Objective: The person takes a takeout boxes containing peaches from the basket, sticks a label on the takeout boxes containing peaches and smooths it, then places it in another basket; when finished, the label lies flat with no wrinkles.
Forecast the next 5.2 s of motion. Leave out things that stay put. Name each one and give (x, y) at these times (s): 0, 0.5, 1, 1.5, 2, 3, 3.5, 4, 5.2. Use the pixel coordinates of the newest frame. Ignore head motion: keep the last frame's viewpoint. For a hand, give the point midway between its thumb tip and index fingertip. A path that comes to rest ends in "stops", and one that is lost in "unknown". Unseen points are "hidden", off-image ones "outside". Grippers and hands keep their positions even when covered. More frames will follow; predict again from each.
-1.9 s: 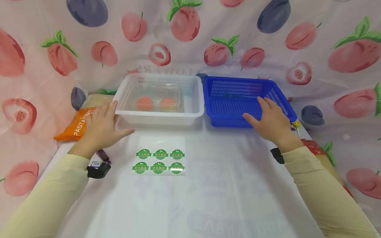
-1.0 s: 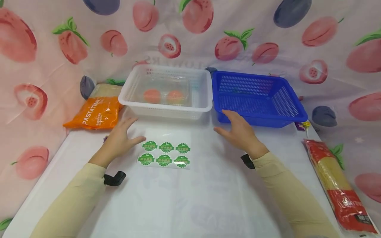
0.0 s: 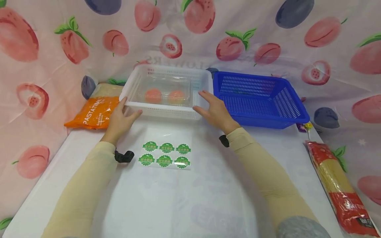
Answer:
clear takeout box with two peaches: (164, 90) (164, 90) (164, 90) (164, 90) (163, 91) (178, 77) (200, 91) (223, 120) (234, 143)
right hand: (197, 100) (188, 92) (185, 89) (184, 88) (182, 90) (204, 78) (229, 92) (257, 122) (264, 142)

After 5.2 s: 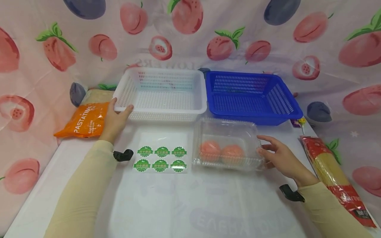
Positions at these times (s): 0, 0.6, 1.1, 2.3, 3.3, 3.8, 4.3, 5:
white sheet of green stickers: (161, 153) (161, 153) (161, 153) (161, 153) (161, 153) (161, 153) (156, 159) (152, 145)
round green label: (179, 152) (179, 152) (179, 152) (179, 152) (179, 152) (179, 152) (174, 156) (174, 143)
right hand: (258, 141) (255, 136) (256, 136) (236, 143) (174, 177) (174, 173) (173, 173) (178, 165)

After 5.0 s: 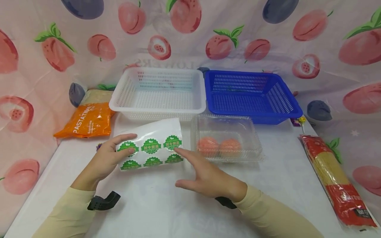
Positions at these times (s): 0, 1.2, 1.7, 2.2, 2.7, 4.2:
white sheet of green stickers: (151, 145) (163, 148) (164, 149) (165, 151) (162, 148) (156, 148)
round green label: (173, 143) (187, 149) (187, 150) (188, 151) (206, 142) (227, 132)
left hand: (138, 142) (150, 144) (151, 144) (152, 144) (148, 144) (145, 142)
right hand: (176, 165) (189, 147) (190, 150) (190, 150) (205, 141) (225, 132)

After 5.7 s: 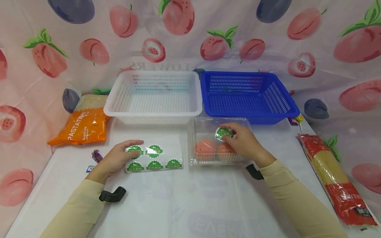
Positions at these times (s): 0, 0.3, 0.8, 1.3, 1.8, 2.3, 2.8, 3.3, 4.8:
left hand: (144, 147) (144, 147) (147, 147) (147, 145) (146, 144) (157, 141) (189, 140) (198, 139) (198, 140)
right hand: (222, 132) (222, 132) (221, 132) (222, 131) (223, 134) (223, 134) (223, 133) (224, 133) (250, 139)

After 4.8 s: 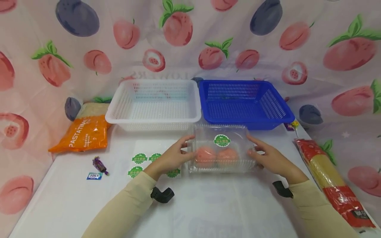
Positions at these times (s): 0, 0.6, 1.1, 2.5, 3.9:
clear takeout box with two peaches: (221, 149) (231, 148) (243, 131) (249, 89) (235, 102)
round green label: (221, 141) (232, 140) (244, 125) (249, 84) (236, 95)
left hand: (197, 144) (205, 143) (216, 126) (214, 118) (214, 115)
right hand: (248, 143) (261, 144) (276, 129) (277, 87) (258, 98)

